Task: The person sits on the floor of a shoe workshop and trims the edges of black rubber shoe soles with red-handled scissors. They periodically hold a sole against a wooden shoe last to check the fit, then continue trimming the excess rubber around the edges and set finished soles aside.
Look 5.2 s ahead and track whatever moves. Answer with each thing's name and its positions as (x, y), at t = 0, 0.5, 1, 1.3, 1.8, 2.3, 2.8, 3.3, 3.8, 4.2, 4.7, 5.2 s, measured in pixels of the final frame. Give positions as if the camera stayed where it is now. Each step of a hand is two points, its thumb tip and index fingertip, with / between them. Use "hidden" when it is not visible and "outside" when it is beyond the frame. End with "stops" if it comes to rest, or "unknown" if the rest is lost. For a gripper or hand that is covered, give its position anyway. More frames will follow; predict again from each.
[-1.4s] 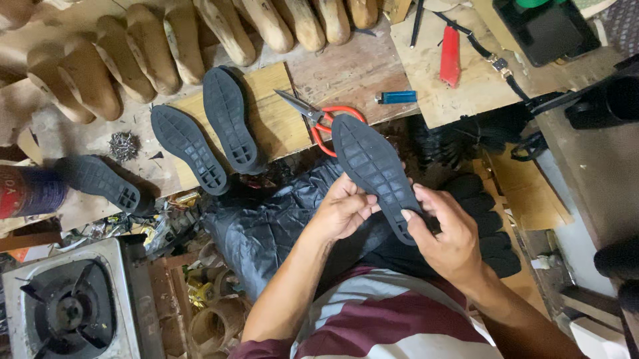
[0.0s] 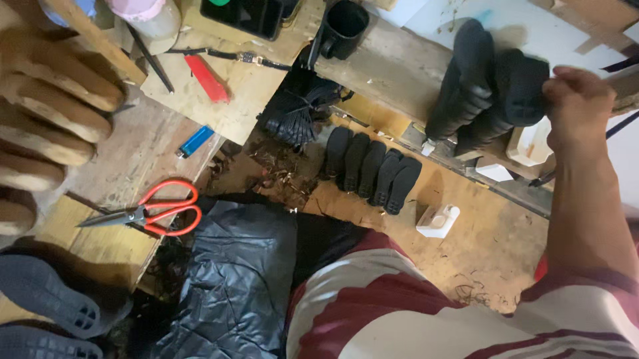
red-handled scissors: (145, 214) (145, 214) (145, 214) (145, 214) (48, 166) (107, 164) (146, 169) (130, 129) (142, 200) (145, 206) (154, 196) (172, 189)
black rubber sole: (523, 88) (517, 77) hidden hidden hidden hidden hidden hidden hidden hidden hidden hidden
black rubber sole: (45, 347) (45, 347) (45, 347) (45, 347) outside outside outside (98, 200) (92, 280) (94, 291) (96, 299) outside
right hand: (544, 81)/(550, 67) (532, 81)/(532, 74) (352, 84)/(354, 68) (195, 134)/(185, 120) (126, 163)/(83, 145) (160, 167)/(137, 149) (192, 173)/(176, 156) (152, 164)/(145, 146) (167, 225)/(156, 198) (177, 223)/(150, 191) (190, 210)/(158, 180) (199, 204)/(180, 184)

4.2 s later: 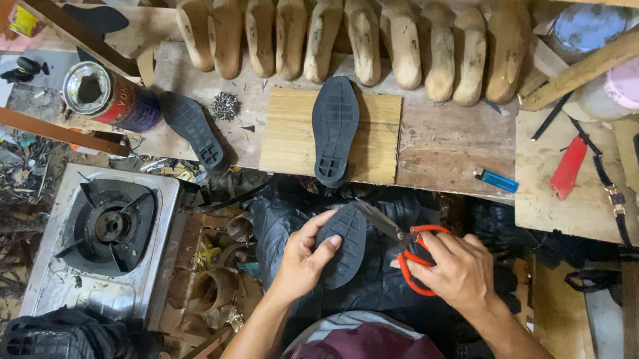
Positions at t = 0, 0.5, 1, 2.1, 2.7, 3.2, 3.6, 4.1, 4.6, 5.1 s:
red-handled scissors: (407, 239) (418, 244) (426, 250) (397, 246) (383, 237) (353, 244) (357, 257) (356, 262) (362, 269) (369, 263)
black rubber sole: (341, 245) (338, 252) (335, 191) (328, 123) stops
black rubber sole: (193, 128) (193, 128) (193, 128) (191, 111) (299, 198) (318, 229) (316, 233) (315, 245) (313, 243) (310, 241)
left hand: (337, 239)/(340, 214) (334, 246)/(342, 223) (332, 158)/(327, 131) (182, 133)/(166, 113) (283, 203)/(282, 180) (306, 234)/(308, 210) (304, 237)/(305, 213) (306, 249)/(309, 230) (304, 247)/(308, 232) (299, 246)/(304, 230)
right hand: (398, 265)/(421, 238) (415, 273)/(433, 241) (419, 274)/(432, 253) (397, 260)/(396, 242) (372, 263)/(383, 244) (341, 277)/(354, 239) (348, 285)/(361, 258) (347, 293)/(358, 257) (352, 299)/(368, 272) (357, 295)/(370, 267)

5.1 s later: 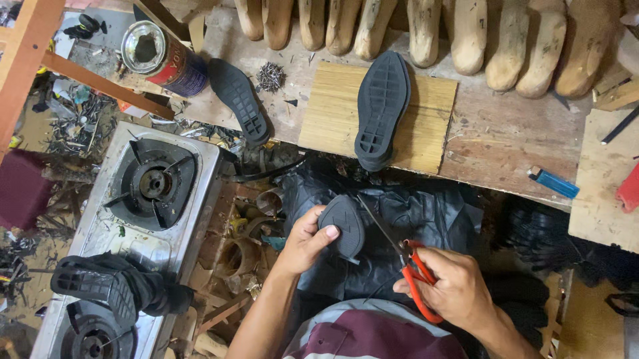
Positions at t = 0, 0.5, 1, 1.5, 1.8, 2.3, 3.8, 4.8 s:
red-handled scissors: (407, 257) (409, 260) (424, 265) (434, 276) (432, 282) (430, 289) (430, 285) (416, 228)
black rubber sole: (342, 226) (345, 230) (345, 235) (340, 250) (343, 262) (347, 269) (355, 271) (360, 247)
left hand: (334, 230)/(340, 215) (337, 232)/(344, 220) (336, 236)/(345, 224) (333, 249)/(339, 242) (335, 266)/(342, 256) (340, 273)/(346, 261) (351, 283)/(373, 236) (349, 300)/(366, 283)
right hand: (393, 288)/(409, 262) (398, 293)/(415, 267) (416, 301)/(425, 264) (435, 317)/(439, 278) (435, 330)/(438, 283) (434, 336)/(437, 292) (434, 333)/(442, 296) (392, 262)/(399, 244)

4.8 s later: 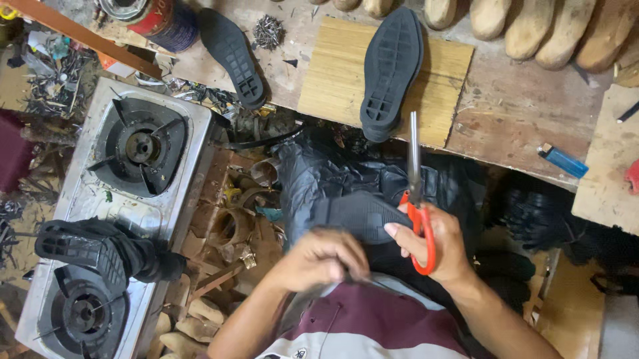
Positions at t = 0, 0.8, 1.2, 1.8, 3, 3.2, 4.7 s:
red-handled scissors: (415, 199) (399, 249) (388, 248) (391, 253) (385, 251) (384, 252) (376, 229)
black rubber sole: (357, 216) (308, 177) (316, 192) (312, 196) (324, 209) (324, 210) (340, 217)
left hand: (346, 266)/(363, 251) (312, 186)/(300, 156) (322, 204)/(313, 175) (320, 209)/(312, 177) (322, 214)/(323, 196) (323, 216)/(325, 198) (331, 215)/(334, 199)
right hand: (389, 233)/(398, 215) (389, 278)/(399, 251) (377, 277)/(394, 249) (380, 282)/(395, 255) (373, 279)/(389, 245) (374, 282)/(391, 253) (360, 264)/(381, 224)

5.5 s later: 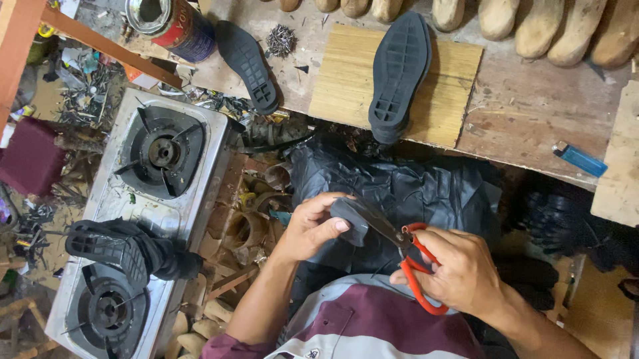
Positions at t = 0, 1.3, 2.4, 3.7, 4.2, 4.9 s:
red-handled scissors: (404, 243) (418, 246) (429, 254) (396, 243) (399, 240) (394, 245)
black rubber sole: (349, 219) (344, 222) (345, 230) (318, 189) (312, 176) (346, 179)
left hand: (345, 224)/(351, 203) (344, 230)/(353, 211) (345, 242)/(352, 222) (335, 221)/(325, 179) (320, 194)/(315, 171) (347, 197)/(348, 170)
right hand: (393, 280)/(411, 243) (415, 289)/(423, 245) (434, 289)/(443, 258) (387, 275)/(405, 249) (392, 265)/(405, 251) (386, 253)/(400, 244)

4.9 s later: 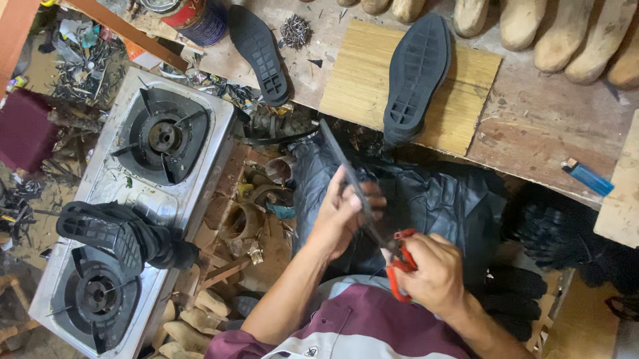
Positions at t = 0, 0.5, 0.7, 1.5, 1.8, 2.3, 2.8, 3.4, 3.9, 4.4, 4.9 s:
red-handled scissors: (394, 251) (415, 230) (423, 233) (421, 237) (431, 236) (438, 223) (422, 223) (406, 235) (404, 233) (404, 230) (401, 221)
black rubber sole: (349, 182) (340, 190) (337, 188) (417, 72) (427, 66) (420, 73) stops
black rubber sole: (259, 54) (259, 54) (259, 54) (259, 54) (259, 54) (259, 54) (261, 39) (319, 138) (353, 169) (355, 189) (362, 204)
left hand: (351, 200)/(352, 173) (310, 179)/(352, 161) (305, 177)/(344, 156) (428, 58)/(411, 42) (440, 112)/(425, 68) (347, 60)/(329, 37) (267, 58)/(250, 39) (335, 174)/(329, 146) (361, 206)/(356, 173) (346, 191)/(343, 163) (358, 210)/(359, 182)
right hand: (386, 259)/(401, 252) (394, 253)/(410, 236) (403, 255)/(411, 240) (403, 258)/(409, 244) (414, 253)/(420, 242) (420, 241)/(424, 230) (407, 243)/(415, 230) (394, 261)/(405, 242) (390, 253)/(398, 241) (388, 253)/(409, 234) (384, 253)/(406, 220)

